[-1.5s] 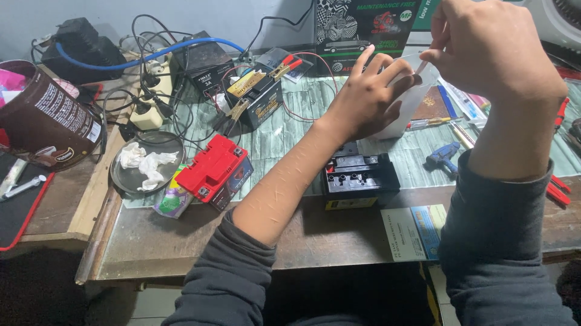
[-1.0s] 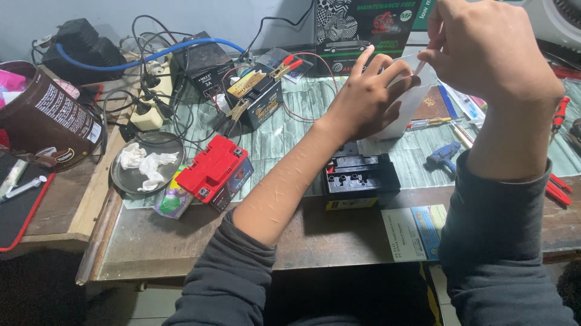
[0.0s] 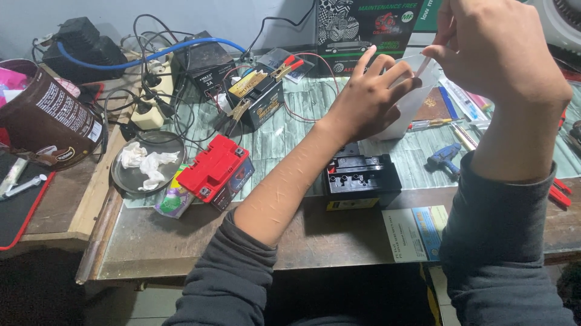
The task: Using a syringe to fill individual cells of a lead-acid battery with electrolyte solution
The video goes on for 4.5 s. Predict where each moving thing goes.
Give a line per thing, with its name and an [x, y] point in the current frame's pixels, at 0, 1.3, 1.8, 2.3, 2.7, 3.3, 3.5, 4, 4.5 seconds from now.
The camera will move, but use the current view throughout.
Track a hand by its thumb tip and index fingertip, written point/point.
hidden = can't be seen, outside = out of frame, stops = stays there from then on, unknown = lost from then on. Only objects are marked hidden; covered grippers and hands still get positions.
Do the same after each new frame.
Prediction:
clear plastic syringe: [417, 75] [419, 74] [417, 45] [420, 114] [397, 124] [394, 126] [391, 128] [382, 136] [383, 135]
left hand: [395, 103]/[414, 83] [399, 96]/[418, 81] [404, 49]/[425, 20] [418, 146]/[433, 112] [409, 151]/[396, 148] [412, 151]/[380, 146] [407, 153]/[362, 141] [398, 116]/[401, 129] [408, 91]/[426, 108]
right hand: [429, 52]/[451, 37] [430, 41]/[453, 37] [437, 8]/[472, 18] [428, 56]/[449, 60] [407, 76]/[439, 79] [402, 83]/[438, 88] [400, 88]/[427, 82] [391, 103]/[408, 90] [402, 100]/[418, 84]

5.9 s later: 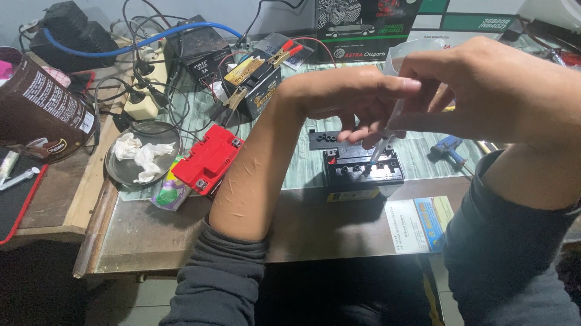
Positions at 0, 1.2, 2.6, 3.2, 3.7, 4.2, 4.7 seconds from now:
left hand: [415, 89]/[376, 129] [405, 102]/[377, 126] [408, 115]/[388, 137] [407, 121]/[378, 132] [408, 126]/[374, 137] [403, 123]/[382, 135] [403, 127]/[379, 135]
right hand: [403, 127]/[415, 101] [401, 127]/[408, 113] [398, 134]/[411, 115] [397, 132]/[413, 121] [388, 135]/[416, 124] [396, 133]/[406, 128] [394, 139]/[404, 127]

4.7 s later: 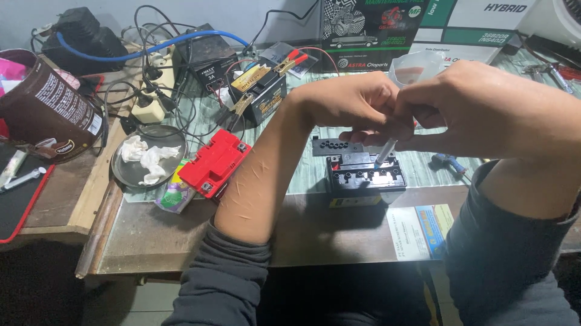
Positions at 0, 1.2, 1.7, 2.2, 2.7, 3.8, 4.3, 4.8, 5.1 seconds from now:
clear plastic syringe: [389, 147] [444, 44] [434, 58] [432, 66] [431, 65] [427, 68] stops
left hand: [407, 134]/[383, 142] [421, 94]/[434, 62] [406, 94]/[425, 79] [413, 107]/[433, 80] [409, 107]/[431, 79] [401, 101]/[429, 73] stops
right hand: [397, 146]/[407, 135] [440, 41]/[458, 45] [429, 61]/[450, 67] [432, 71]/[458, 72] [430, 70]/[461, 68] [432, 65]/[459, 65] stops

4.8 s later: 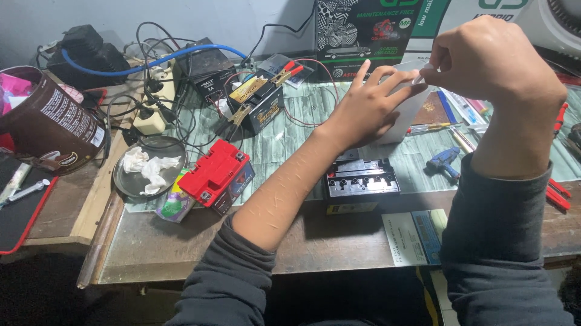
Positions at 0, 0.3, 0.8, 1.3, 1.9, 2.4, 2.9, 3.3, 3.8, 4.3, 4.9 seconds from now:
clear plastic syringe: [417, 80] [417, 79] [417, 80] [405, 82] [420, 83] [422, 83] [424, 87] [424, 74] [424, 77] [423, 74] [428, 77]
black battery with gold label: [255, 102] [255, 102] [255, 102] [255, 102] [255, 102] [255, 102] [255, 102] [255, 102] [255, 102] [265, 107] [263, 121]
left hand: [393, 112]/[420, 86] [392, 112]/[421, 86] [393, 114]/[423, 86] [386, 115]/[408, 88] [400, 112]/[425, 90] [400, 115]/[425, 92] [403, 114]/[428, 94] [407, 102]/[426, 83] [266, 126]/[240, 109] [273, 107]/[229, 63] [268, 130]/[257, 87]
right hand: [424, 74]/[449, 74] [424, 73]/[451, 73] [427, 73]/[452, 73] [418, 74]/[440, 71] [439, 73]/[454, 71] [441, 72]/[459, 72] [443, 72]/[454, 71] [439, 62]/[453, 61] [438, 60]/[455, 56] [438, 60]/[454, 56] [443, 61]/[460, 60]

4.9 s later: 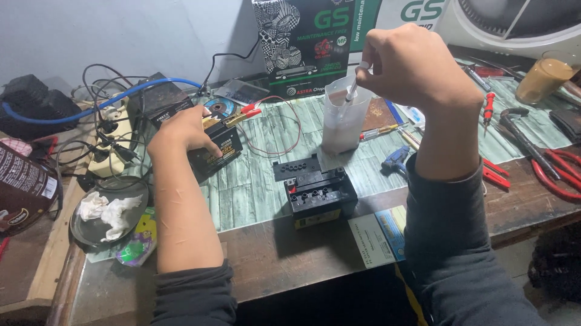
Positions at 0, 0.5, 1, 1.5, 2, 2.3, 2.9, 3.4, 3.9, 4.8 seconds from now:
clear plastic syringe: [354, 88] [355, 83] [358, 81] [364, 81] [368, 78] [361, 81] [364, 79] [370, 78] [370, 79] [359, 84]
black battery with gold label: [214, 147] [213, 142] [202, 137] [202, 137] [202, 137] [202, 137] [211, 143] [94, 161] outside outside
black battery with yellow and red label: hidden hidden hidden hidden hidden [79, 284] [79, 284] [79, 284] [79, 284] [95, 280]
red-handled alligator clip: [243, 114] [243, 114] [243, 114] [243, 114] [251, 112] [256, 109] [254, 130] stops
black-handled alligator clip: hidden hidden [175, 156] [156, 158] [168, 173] stops
left hand: [222, 155]/[206, 114] [217, 148]/[206, 112] [174, 178]/[157, 165] [159, 179]/[137, 164] [257, 118]/[245, 118] [265, 118]/[255, 111] [229, 154]/[212, 118] [130, 168]/[96, 125] outside [110, 293]/[53, 269]
right hand: [364, 73]/[377, 70] [372, 60]/[383, 64] [376, 59]/[391, 61] [379, 59]/[395, 59] [386, 58]/[398, 58] [377, 60]/[393, 60] [376, 59]/[394, 59] [380, 50]/[396, 50] [379, 49]/[396, 49] [370, 64]/[386, 65]

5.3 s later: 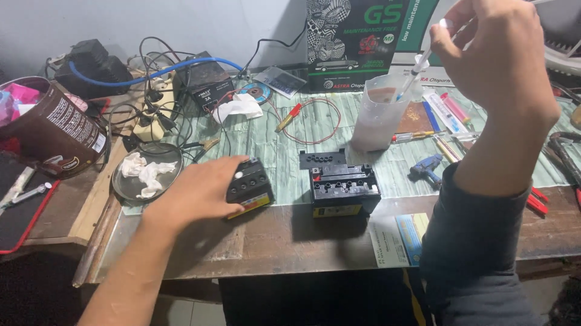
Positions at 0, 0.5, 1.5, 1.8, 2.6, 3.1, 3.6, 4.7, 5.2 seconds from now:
clear plastic syringe: [417, 69] [396, 101] [368, 135] [377, 145] [381, 150] [376, 148] [377, 149] [373, 158] [368, 157]
black battery with yellow and red label: [247, 187] [256, 164] stops
left hand: [241, 210]/[248, 164] [345, 160]/[341, 113] [366, 158]/[362, 160] [367, 166]/[357, 164] [388, 163]/[398, 158] [388, 160]/[400, 150] [389, 159]/[398, 155] [393, 163]/[401, 156] [395, 161]/[409, 136]
right hand: [439, 28]/[454, 33] [407, 58]/[416, 62] [374, 122]/[377, 109] [347, 102]/[373, 139] [349, 122]/[350, 157] [341, 126]/[345, 150] [342, 128]/[354, 148] [359, 154]/[376, 158] [367, 148]/[377, 149]

